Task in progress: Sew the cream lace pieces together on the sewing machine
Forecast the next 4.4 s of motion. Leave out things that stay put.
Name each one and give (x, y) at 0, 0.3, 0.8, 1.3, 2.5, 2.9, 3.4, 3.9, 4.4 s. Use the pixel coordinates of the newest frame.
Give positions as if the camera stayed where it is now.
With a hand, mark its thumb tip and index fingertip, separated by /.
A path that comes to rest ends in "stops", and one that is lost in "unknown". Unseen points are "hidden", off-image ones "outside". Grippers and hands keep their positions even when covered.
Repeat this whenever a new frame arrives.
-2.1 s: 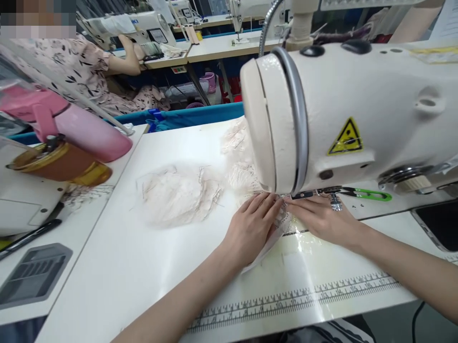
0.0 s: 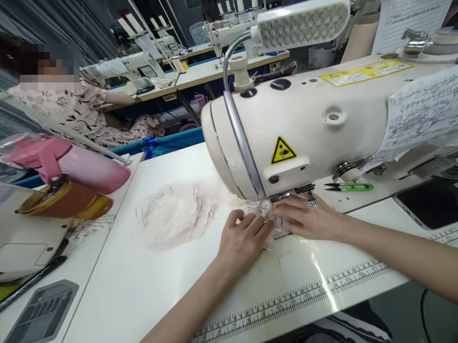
cream lace piece: (259, 212) (260, 213) (260, 211) (257, 211) (250, 208) (251, 206) (254, 207) (255, 205) (248, 201)
left hand: (258, 225)/(271, 225) (257, 229)/(276, 213) (258, 231)/(276, 210) (268, 231)/(278, 208) (257, 227)/(271, 210) (260, 230)/(270, 208) (266, 228)/(272, 208) stops
right hand: (287, 217)/(276, 214) (287, 214)/(282, 220) (287, 212)/(285, 221) (285, 213)/(283, 220) (281, 218)/(273, 220) (284, 216)/(275, 220) (287, 212)/(277, 215) (288, 208)/(279, 207) (295, 205)/(281, 207)

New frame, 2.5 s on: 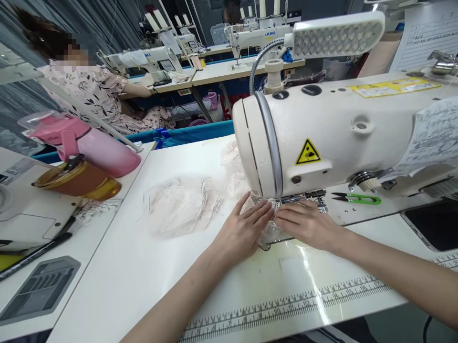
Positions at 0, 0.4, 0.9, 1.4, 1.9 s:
left hand: (261, 227)/(277, 212) (263, 230)/(275, 210) (270, 229)/(277, 210) stops
right hand: (286, 220)/(277, 222) (289, 219)/(279, 222) (293, 215)/(282, 217) (294, 212)/(285, 209) (301, 209)/(286, 210)

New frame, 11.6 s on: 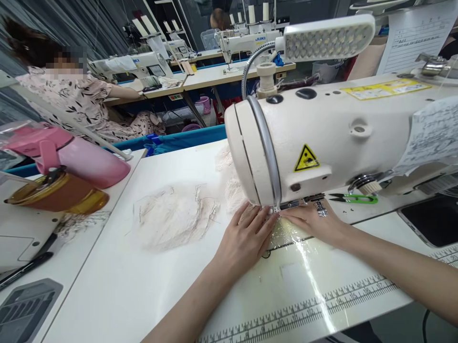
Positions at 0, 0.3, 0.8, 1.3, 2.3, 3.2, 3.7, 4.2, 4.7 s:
cream lace piece: (245, 202) (245, 202) (245, 200) (241, 197) (241, 193) (250, 190) hidden hidden hidden
cream lace piece: hidden hidden hidden hidden hidden hidden (189, 212) (188, 224) (191, 223)
left hand: (271, 230)/(279, 216) (271, 229)/(277, 213) (272, 231)/(275, 217) (271, 227)/(275, 212) (273, 229)/(272, 209) (233, 184)/(242, 178) (185, 222)/(190, 222) (177, 230)/(177, 231) (195, 217)/(194, 212)
right hand: (290, 213)/(278, 219) (288, 209)/(280, 213) (288, 218)/(278, 213) (286, 222)/(278, 213) (290, 219)/(279, 212) unknown

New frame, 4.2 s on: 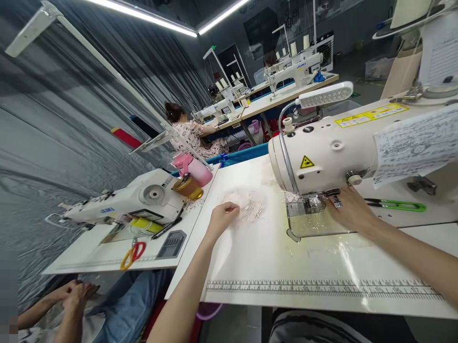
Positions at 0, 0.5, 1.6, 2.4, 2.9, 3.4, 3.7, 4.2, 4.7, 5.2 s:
cream lace piece: (245, 206) (247, 204) hidden (301, 246) (304, 237) (302, 231) stops
left hand: (239, 207)/(239, 209) (249, 201)/(248, 198) unknown
right hand: (328, 197)/(333, 205) (325, 198)/(335, 208) (328, 195)/(328, 199) (331, 194)/(328, 199) (319, 198)/(324, 200) (323, 209)/(312, 201) (324, 209)/(311, 201) (323, 211)/(307, 202) (323, 210)/(309, 203) (323, 210)/(312, 200)

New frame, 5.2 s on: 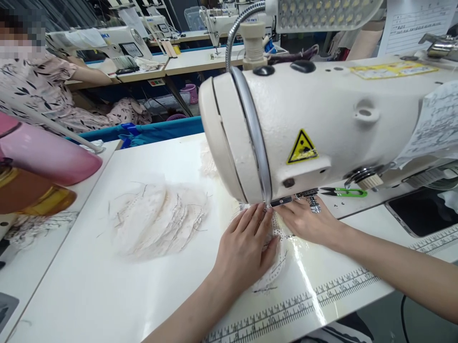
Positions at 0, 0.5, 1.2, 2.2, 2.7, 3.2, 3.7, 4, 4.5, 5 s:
cream lace piece: (265, 246) (263, 243) (256, 235) (256, 226) (259, 226) (258, 223) (248, 219) (249, 216) (249, 217) (253, 215)
left hand: (276, 238)/(275, 209) (277, 236)/(274, 210) (262, 301)/(271, 289) (266, 251)/(276, 239) (269, 248)/(279, 231) (272, 241)/(281, 224) (256, 245)/(269, 234) (252, 241)/(265, 228) (254, 235)/(264, 223) (264, 235)/(273, 213)
right hand: (287, 212)/(274, 201) (288, 212)/(274, 203) (304, 231)/(292, 242) (285, 236)/(280, 238) (286, 228)/(280, 233) (288, 218)/(279, 221) (279, 235)/(270, 234) (276, 233)/(268, 233) (279, 223)/(270, 227) (284, 213)/(277, 219)

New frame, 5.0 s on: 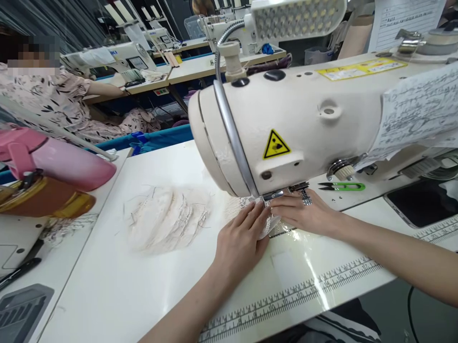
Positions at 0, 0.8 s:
cream lace piece: (252, 212) (245, 203)
right hand: (281, 209)/(275, 215) (283, 203)/(272, 203)

